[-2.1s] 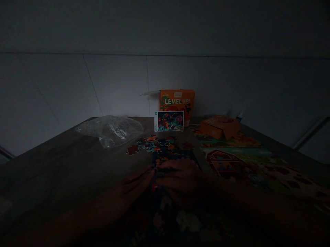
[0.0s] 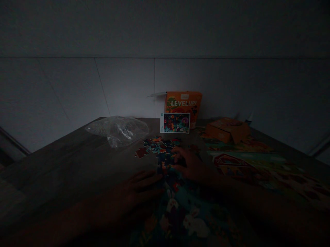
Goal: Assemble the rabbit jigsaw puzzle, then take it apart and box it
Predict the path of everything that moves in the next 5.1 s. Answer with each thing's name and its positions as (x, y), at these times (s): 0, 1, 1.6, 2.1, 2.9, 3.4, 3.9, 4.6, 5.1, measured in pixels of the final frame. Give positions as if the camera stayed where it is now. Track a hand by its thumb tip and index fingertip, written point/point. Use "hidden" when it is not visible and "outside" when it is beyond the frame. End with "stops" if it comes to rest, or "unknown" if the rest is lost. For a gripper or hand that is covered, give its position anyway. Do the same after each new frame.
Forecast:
left hand: (148, 208)/(168, 192) (147, 195)/(163, 179) (163, 176)/(170, 169) (146, 152)/(144, 151) (147, 153)/(159, 149) (155, 157)/(165, 149) (150, 150)/(151, 142) (151, 153)/(162, 146) (152, 151)/(154, 150)
right hand: (176, 166)/(172, 153) (179, 161)/(173, 154) (182, 155)/(178, 152) (182, 157)/(179, 156) (183, 155)/(180, 155) (178, 160)/(175, 155) (179, 162)/(176, 161) (176, 188)/(173, 176) (176, 169)/(177, 164)

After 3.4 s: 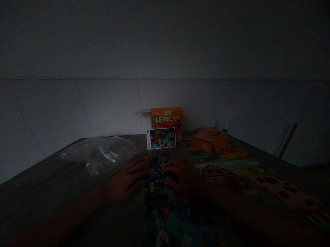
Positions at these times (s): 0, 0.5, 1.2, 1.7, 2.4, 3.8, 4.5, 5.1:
dark puzzle piece with orange figure: hidden hidden hidden hidden (141, 164) (144, 169) (153, 181) (163, 202)
left hand: (142, 179)/(152, 169) (137, 172)/(138, 162) (138, 175)/(149, 165) (139, 173)/(141, 171) (141, 175)/(144, 175) (138, 166)/(138, 168) (144, 193)/(151, 187) (140, 176)/(146, 170)
right hand: (167, 179)/(163, 174) (168, 182)/(165, 180) (165, 215)/(161, 201) (165, 191)/(166, 184) (169, 179)/(167, 178) (169, 183)/(157, 164) (170, 187)/(157, 178) (168, 194)/(162, 188)

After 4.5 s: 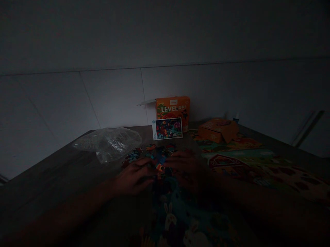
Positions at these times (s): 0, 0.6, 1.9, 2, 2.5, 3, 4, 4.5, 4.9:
dark puzzle piece with orange figure: (160, 169) (170, 189) (173, 195) (173, 195) (173, 195) (173, 195) (173, 195) hidden hidden
light blue patterned puzzle piece: hidden hidden hidden hidden hidden (140, 157) (133, 173) (157, 201) (159, 199)
left hand: (151, 180)/(158, 174) (147, 165)/(152, 160) (145, 162)/(149, 159) (144, 162)/(150, 159) (143, 159)/(146, 153) (140, 157)/(143, 151) (132, 178)/(135, 167) (147, 205)/(155, 195) (148, 204)/(153, 197)
right hand: (177, 175)/(164, 167) (175, 182)/(169, 176) (177, 180)/(177, 183) (177, 180)/(177, 183) (177, 181)/(181, 182) (177, 180)/(181, 182) (173, 181)/(165, 178) (165, 206)/(158, 192) (167, 210)/(161, 189)

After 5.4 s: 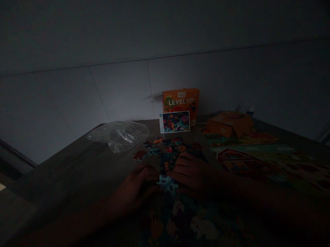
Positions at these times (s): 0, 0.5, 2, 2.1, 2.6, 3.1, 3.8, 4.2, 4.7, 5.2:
light blue patterned puzzle piece: (167, 183) (167, 183) (157, 192) (156, 191) (159, 195) (158, 200) (158, 203) (158, 201) (149, 197) (153, 199)
left hand: (155, 186)/(160, 179) (157, 186)/(160, 186) (151, 198)/(139, 206) (151, 190)/(135, 202) (154, 198)/(154, 190) (154, 197)/(157, 193) (155, 201)/(159, 191) (157, 211)/(156, 190) (150, 213)/(158, 194) (151, 197)/(155, 196)
right hand: (175, 189)/(169, 176) (177, 185)/(168, 175) (178, 181)/(181, 182) (177, 181)/(182, 182) (178, 180)/(181, 181) (177, 180)/(183, 181) (177, 179)/(183, 181) (178, 180)/(182, 181) (177, 178)/(183, 181) (181, 188)/(170, 187)

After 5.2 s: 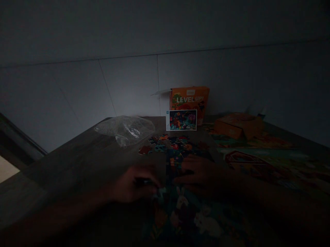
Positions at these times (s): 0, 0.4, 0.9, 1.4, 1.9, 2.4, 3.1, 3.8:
light blue patterned puzzle piece: (159, 193) (169, 172) (181, 170) stops
red-brown puzzle piece with teal edge: (145, 150) (145, 150) (145, 150) (147, 155) (147, 156) (150, 161) (148, 165) (150, 174)
left hand: (158, 191)/(161, 190) (159, 196)/(175, 170) (156, 177)/(162, 154) (150, 160)/(151, 158) (147, 161)/(148, 158) (148, 166)/(156, 157) (153, 169)/(152, 165) (157, 165)/(159, 161)
right hand: (186, 185)/(175, 183) (186, 180)/(177, 177) (187, 169)/(189, 174) (185, 170)/(193, 177) stops

